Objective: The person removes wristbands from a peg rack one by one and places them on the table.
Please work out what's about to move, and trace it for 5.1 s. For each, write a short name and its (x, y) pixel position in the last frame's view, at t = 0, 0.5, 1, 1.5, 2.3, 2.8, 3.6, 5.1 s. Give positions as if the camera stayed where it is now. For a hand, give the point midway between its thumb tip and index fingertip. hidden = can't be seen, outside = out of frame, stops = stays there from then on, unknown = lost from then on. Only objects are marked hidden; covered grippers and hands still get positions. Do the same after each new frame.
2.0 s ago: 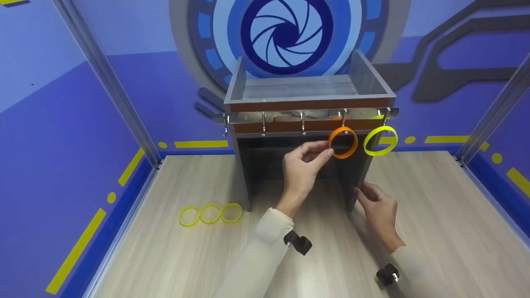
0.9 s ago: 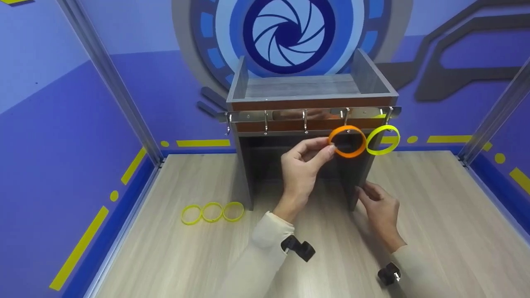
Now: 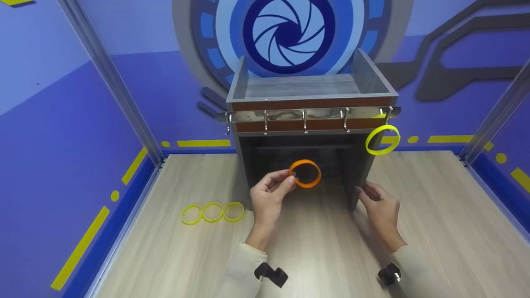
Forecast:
orange wristband: (305, 174) (279, 188) (253, 202) (237, 214) (231, 231) stops
left hand: (295, 179) (271, 192) (244, 205) (228, 217) (224, 230) (222, 232) (232, 219) (284, 191)

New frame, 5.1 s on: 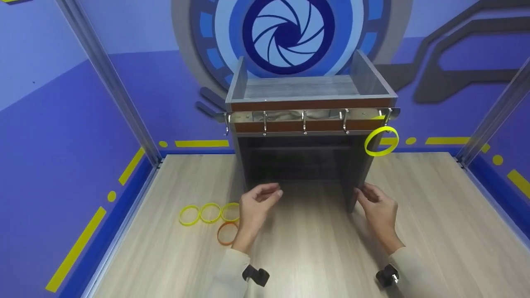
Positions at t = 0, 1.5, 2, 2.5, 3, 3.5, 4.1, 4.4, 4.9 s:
yellow wristband: (381, 141) (381, 141) (381, 141) (381, 141) (381, 141) (383, 142) (384, 138) (385, 142) (367, 158)
left hand: (283, 192) (324, 164) (339, 157) (354, 152) (367, 149) (371, 148) (371, 142) (370, 146) (354, 161)

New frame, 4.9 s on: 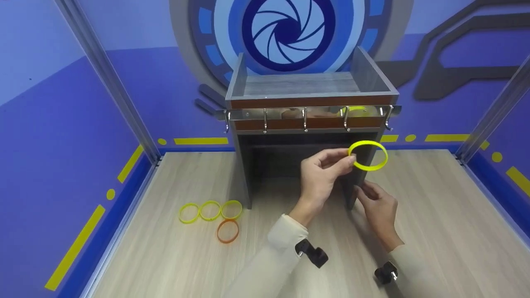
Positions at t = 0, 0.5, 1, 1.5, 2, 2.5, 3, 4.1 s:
yellow wristband: (368, 156) (330, 171) (305, 189) (270, 205) (241, 212) (217, 220) (207, 228) (204, 233)
left hand: (355, 159) (319, 177) (295, 196) (263, 212) (235, 220) (210, 226) (201, 233) (198, 240)

